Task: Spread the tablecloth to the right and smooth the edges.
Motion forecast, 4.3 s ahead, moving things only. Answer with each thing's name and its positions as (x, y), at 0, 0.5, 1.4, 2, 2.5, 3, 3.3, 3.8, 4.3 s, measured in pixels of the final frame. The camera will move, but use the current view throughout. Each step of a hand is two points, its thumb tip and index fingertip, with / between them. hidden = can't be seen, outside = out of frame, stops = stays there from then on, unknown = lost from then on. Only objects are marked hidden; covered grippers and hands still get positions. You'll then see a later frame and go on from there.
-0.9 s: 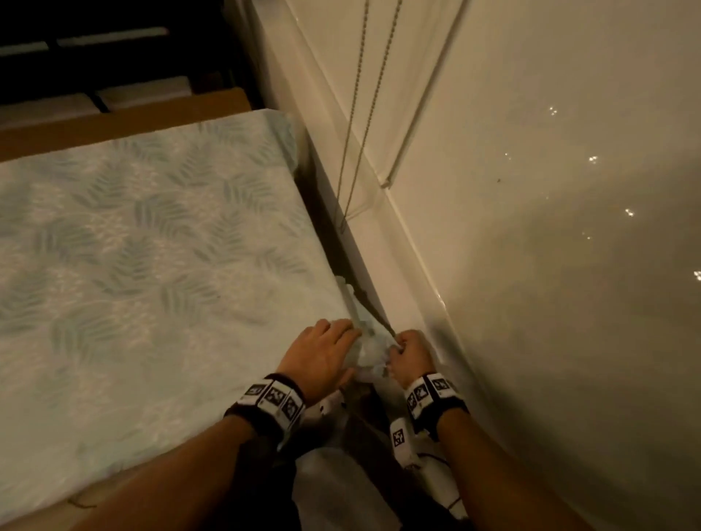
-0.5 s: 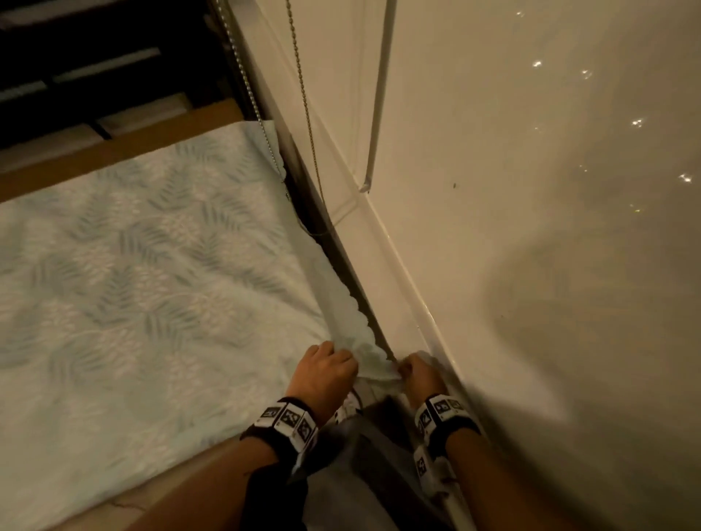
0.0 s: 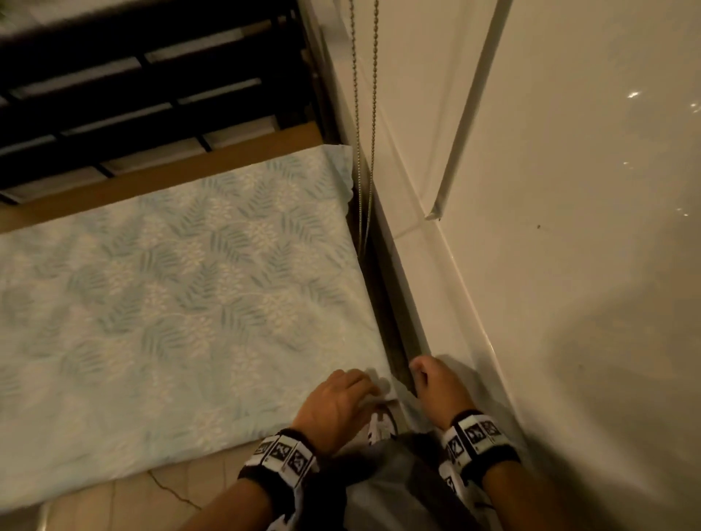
pale green leaf-patterned tablecloth: (142, 323) (68, 348) (73, 308) (200, 265) (155, 248) (36, 347) (6, 368) (3, 373) outside
left hand: (373, 409)/(378, 398) (150, 494)/(145, 459) (118, 342)/(118, 344) (127, 201)/(128, 203) (139, 219)/(136, 204) outside/(38, 501) (20, 510)/(35, 500) (45, 519)/(51, 508) outside
right hand: (416, 373)/(409, 370) (361, 437)/(359, 423) (307, 284)/(314, 288) (277, 156)/(277, 161) (294, 176)/(295, 163) (212, 453)/(226, 410) (205, 451)/(215, 431) (223, 467)/(226, 460) (63, 507)/(65, 479)

